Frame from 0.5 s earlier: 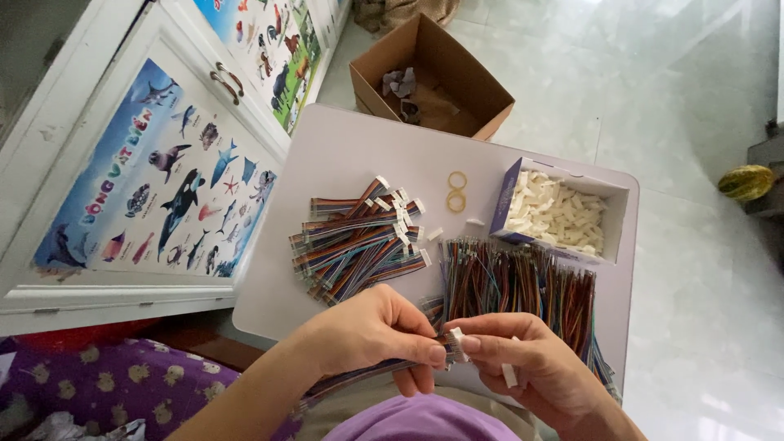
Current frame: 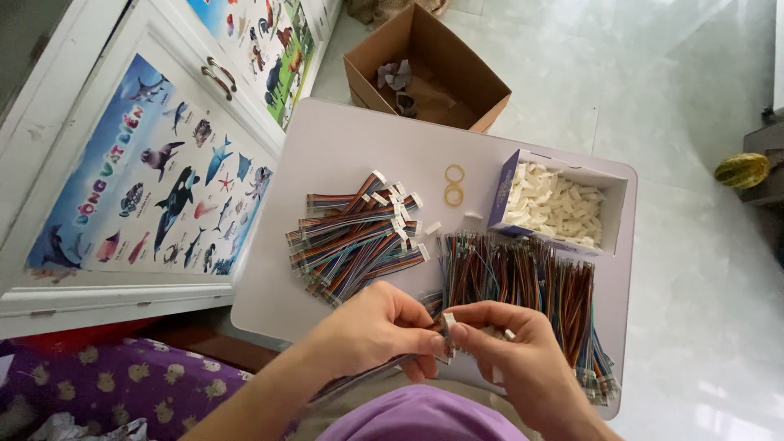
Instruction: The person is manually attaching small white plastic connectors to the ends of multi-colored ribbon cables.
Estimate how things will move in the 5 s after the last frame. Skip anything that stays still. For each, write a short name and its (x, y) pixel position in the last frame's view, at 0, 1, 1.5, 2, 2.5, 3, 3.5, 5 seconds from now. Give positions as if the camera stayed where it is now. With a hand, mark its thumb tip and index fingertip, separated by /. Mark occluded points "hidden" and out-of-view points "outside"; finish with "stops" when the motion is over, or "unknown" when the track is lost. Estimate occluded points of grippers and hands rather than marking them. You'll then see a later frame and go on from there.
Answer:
multi-colored ribbon cable: (374, 371) (405, 327) (330, 200) stops
white plastic connector: (448, 326) (433, 318) (358, 162) stops
multi-colored ribbon cable: hidden hidden hidden hidden (444, 287) (451, 290) (437, 349) (422, 359)
white plastic connector: (508, 334) (495, 329) hidden hidden hidden (510, 362) hidden hidden
left hand: (440, 342)/(438, 352) (434, 333)/(426, 353) (438, 318)/(408, 306) (438, 354)/(431, 353) (460, 339)/(474, 333) (458, 307)/(470, 312) (467, 303)/(479, 303) (466, 307)/(482, 326)
right hand: (456, 334)/(445, 325) (448, 326)/(440, 317) (539, 269)/(506, 288) (490, 315)/(475, 328) (469, 342)/(467, 364) (464, 350)/(459, 366) (500, 306)/(478, 325) (482, 285)/(461, 294)

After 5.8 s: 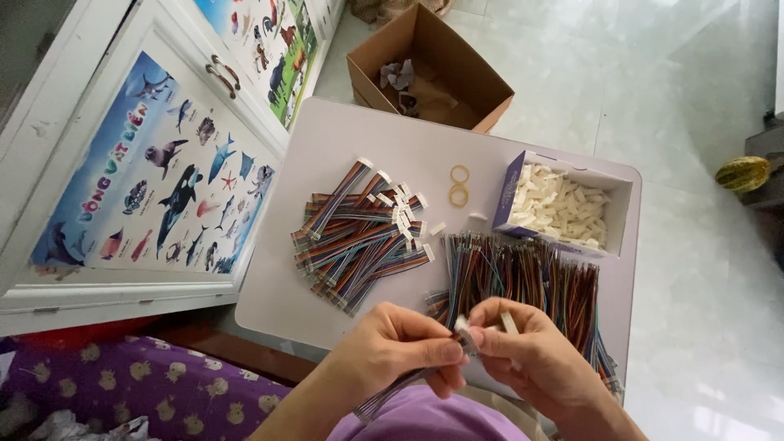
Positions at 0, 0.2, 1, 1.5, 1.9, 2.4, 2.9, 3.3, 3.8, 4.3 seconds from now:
multi-colored ribbon cable: (407, 379) (403, 382) (400, 373) (391, 375) (388, 373) (386, 373) (383, 371) (383, 371) (383, 376) (438, 335)
white plastic connector: (464, 331) (460, 342) (460, 337) (476, 344) (473, 344) (470, 339) (469, 340) (467, 337) (455, 329) (452, 332)
left hand: (453, 345)/(460, 360) (457, 361)/(464, 371) (453, 354)/(456, 365) (452, 355)/(450, 370) (451, 353)/(450, 368) (451, 353)/(447, 368) (448, 349)/(445, 363) (449, 350)/(445, 365) (449, 341)/(446, 354) (441, 342)/(438, 358)
right hand: (480, 329)/(481, 325) (474, 344)/(458, 341) (474, 342)/(459, 341) (492, 341)/(468, 331) (489, 340)/(466, 332) (483, 335)/(465, 329) (484, 337)/(464, 329) (480, 335)/(462, 329) (461, 330)/(456, 322) (455, 339)/(450, 333)

